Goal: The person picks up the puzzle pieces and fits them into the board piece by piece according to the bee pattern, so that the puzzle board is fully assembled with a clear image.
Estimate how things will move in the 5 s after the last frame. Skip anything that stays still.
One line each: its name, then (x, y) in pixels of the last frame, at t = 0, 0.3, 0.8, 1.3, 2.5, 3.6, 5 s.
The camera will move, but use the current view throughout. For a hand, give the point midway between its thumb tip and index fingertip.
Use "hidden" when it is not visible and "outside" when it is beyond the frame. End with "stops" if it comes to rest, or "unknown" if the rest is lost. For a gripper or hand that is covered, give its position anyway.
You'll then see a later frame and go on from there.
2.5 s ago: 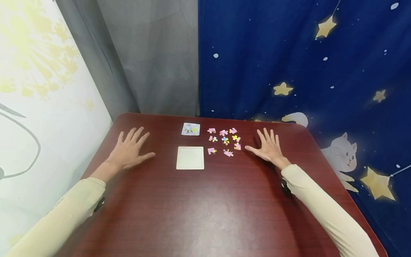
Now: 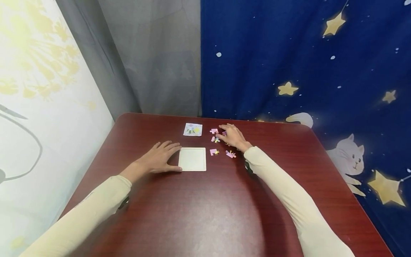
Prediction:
pink corner puzzle piece: (214, 131) (214, 131) (213, 131) (215, 132) (212, 131) (196, 144) (186, 152)
right hand: (215, 131) (213, 130) (212, 130) (211, 130) (207, 131) (191, 144) (181, 153)

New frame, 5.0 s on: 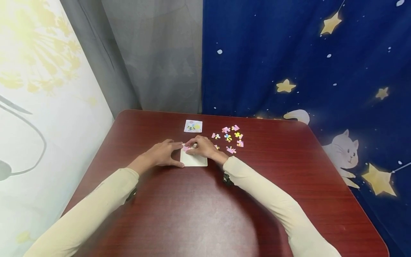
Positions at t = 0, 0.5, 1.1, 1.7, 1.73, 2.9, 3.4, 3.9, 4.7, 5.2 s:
right hand: (182, 149) (183, 148) (184, 148) (184, 148) (184, 147) (204, 133) (219, 125) (224, 128) (220, 127) (217, 128)

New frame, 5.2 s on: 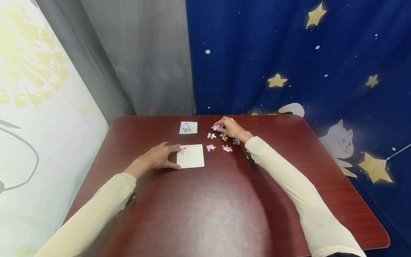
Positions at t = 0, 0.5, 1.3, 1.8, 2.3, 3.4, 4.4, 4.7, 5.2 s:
pink edge puzzle piece: (216, 127) (211, 130) (200, 140) (192, 147) stops
right hand: (212, 127) (206, 131) (196, 140) (189, 147) (187, 149) (185, 150) (186, 149) (186, 149) (191, 142)

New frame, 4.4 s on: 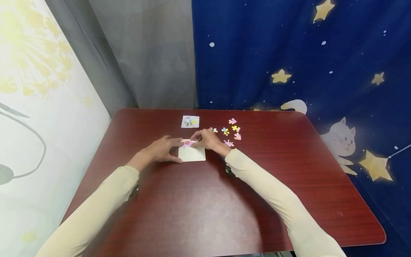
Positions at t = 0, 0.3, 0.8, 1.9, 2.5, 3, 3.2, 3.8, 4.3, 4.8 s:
pink corner puzzle piece with yellow tab: (232, 121) (232, 121) (232, 121) (232, 121) (233, 121) (231, 121) (229, 122) (222, 124) (214, 131) (211, 135)
right hand: (187, 143) (187, 143) (192, 136) (221, 118) (229, 120) (227, 121) (226, 121) (218, 125) (211, 131) (207, 135)

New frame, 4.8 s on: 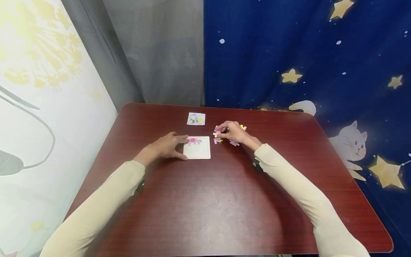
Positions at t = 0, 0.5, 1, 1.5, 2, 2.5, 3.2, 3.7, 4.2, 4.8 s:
pink corner puzzle piece with yellow tab: (217, 133) (212, 137) (207, 139) stops
right hand: (213, 133) (207, 137) (203, 140) (200, 141) (199, 141) stops

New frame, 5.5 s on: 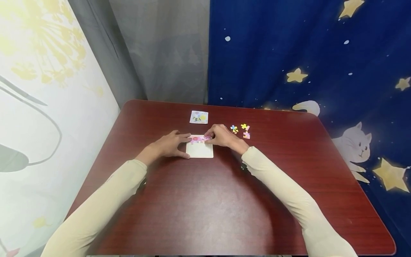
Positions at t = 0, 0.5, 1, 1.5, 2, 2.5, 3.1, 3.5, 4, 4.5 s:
pink and white patterned puzzle piece: (222, 127) (222, 127) (222, 127) (222, 127) (222, 127) (222, 127) (222, 127) (222, 128) (217, 130) (210, 135)
right hand: (201, 139) (200, 140) (200, 141) (201, 140) (200, 140) (209, 131) (219, 126) (217, 127) (212, 130) (205, 135)

